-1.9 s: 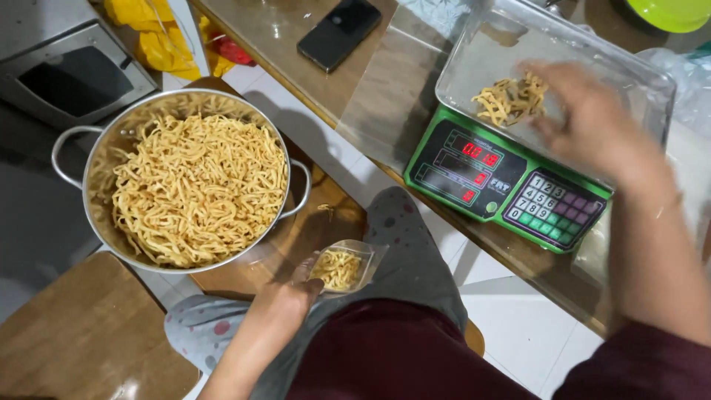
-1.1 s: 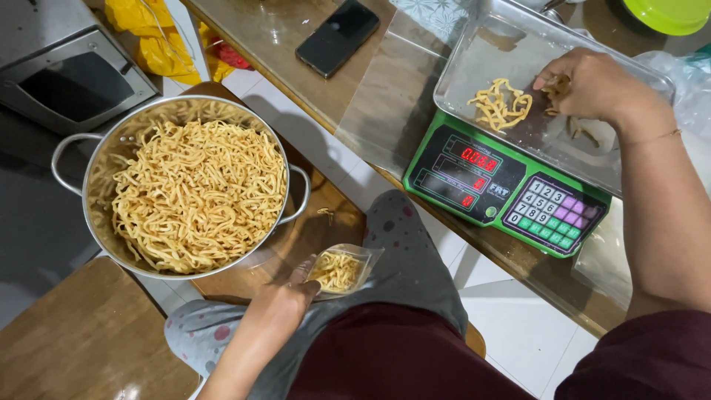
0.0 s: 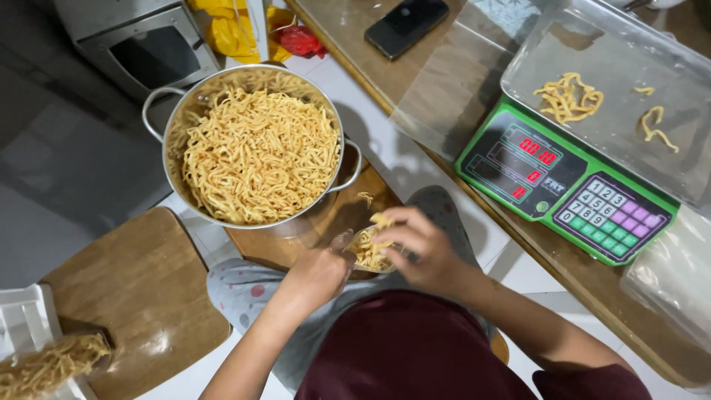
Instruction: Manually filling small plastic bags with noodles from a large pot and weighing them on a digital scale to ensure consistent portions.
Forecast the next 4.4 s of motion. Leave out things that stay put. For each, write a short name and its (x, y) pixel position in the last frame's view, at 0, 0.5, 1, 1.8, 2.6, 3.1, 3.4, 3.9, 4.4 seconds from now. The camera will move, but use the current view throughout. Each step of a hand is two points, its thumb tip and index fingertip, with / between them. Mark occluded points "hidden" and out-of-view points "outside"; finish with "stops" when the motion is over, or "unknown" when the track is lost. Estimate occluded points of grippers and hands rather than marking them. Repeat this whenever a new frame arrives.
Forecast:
small clear plastic bag of noodles: (371, 251) (372, 248) (380, 251) (378, 252) (378, 251) (382, 253) (386, 249) (377, 251) (374, 253)
small clump of yellow noodles: (381, 224) (371, 243) hidden hidden hidden hidden hidden hidden hidden
tangle of yellow noodles: (569, 98) (569, 98) (569, 98) (583, 99) (601, 105) (612, 86) (630, 72) (374, 240) (374, 246)
left hand: (352, 270)/(342, 272) (350, 269)/(344, 267) (354, 271)/(356, 261) (349, 270)/(353, 267) (350, 268)/(353, 265) (352, 271)/(353, 268) (368, 275)/(364, 239) (367, 259)/(366, 232) (370, 279)/(367, 232)
right hand: (384, 246)/(376, 235) (399, 251)/(380, 252) (623, 132)/(612, 70) (594, 104)/(573, 95) (608, 123)/(590, 97) (633, 92)/(622, 79) (634, 85)/(646, 70) (390, 243)/(385, 237) (393, 246)/(376, 242)

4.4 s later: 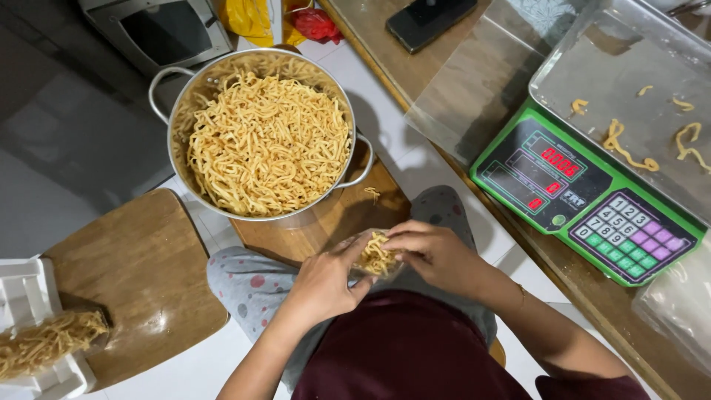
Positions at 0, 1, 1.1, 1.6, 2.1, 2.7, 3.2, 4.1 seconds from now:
looped noodle strand: (690, 144) (661, 118) (654, 114) (675, 136) (664, 138) (676, 135) hidden hidden
right hand: (397, 252)/(380, 247) (668, 136)/(672, 124) (667, 133)/(663, 128) (709, 143)/(699, 139) (682, 148)/(678, 142) (683, 147)/(684, 151) (398, 256)/(397, 258) (692, 133)/(659, 100)

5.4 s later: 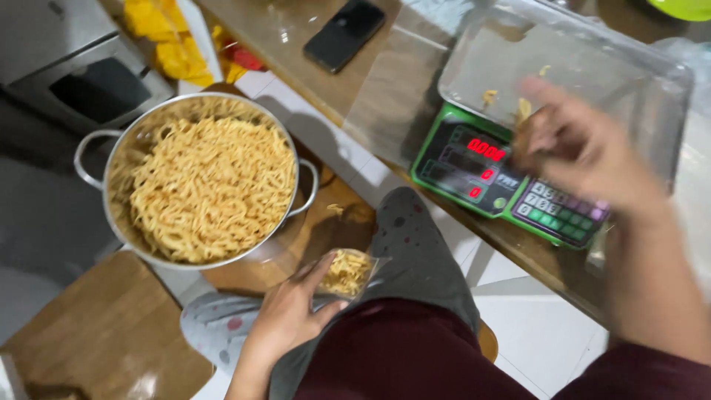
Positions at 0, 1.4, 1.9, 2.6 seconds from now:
right hand: (527, 169)/(522, 113) (535, 121)/(522, 114) (394, 249)/(374, 232) (540, 71)/(539, 72)

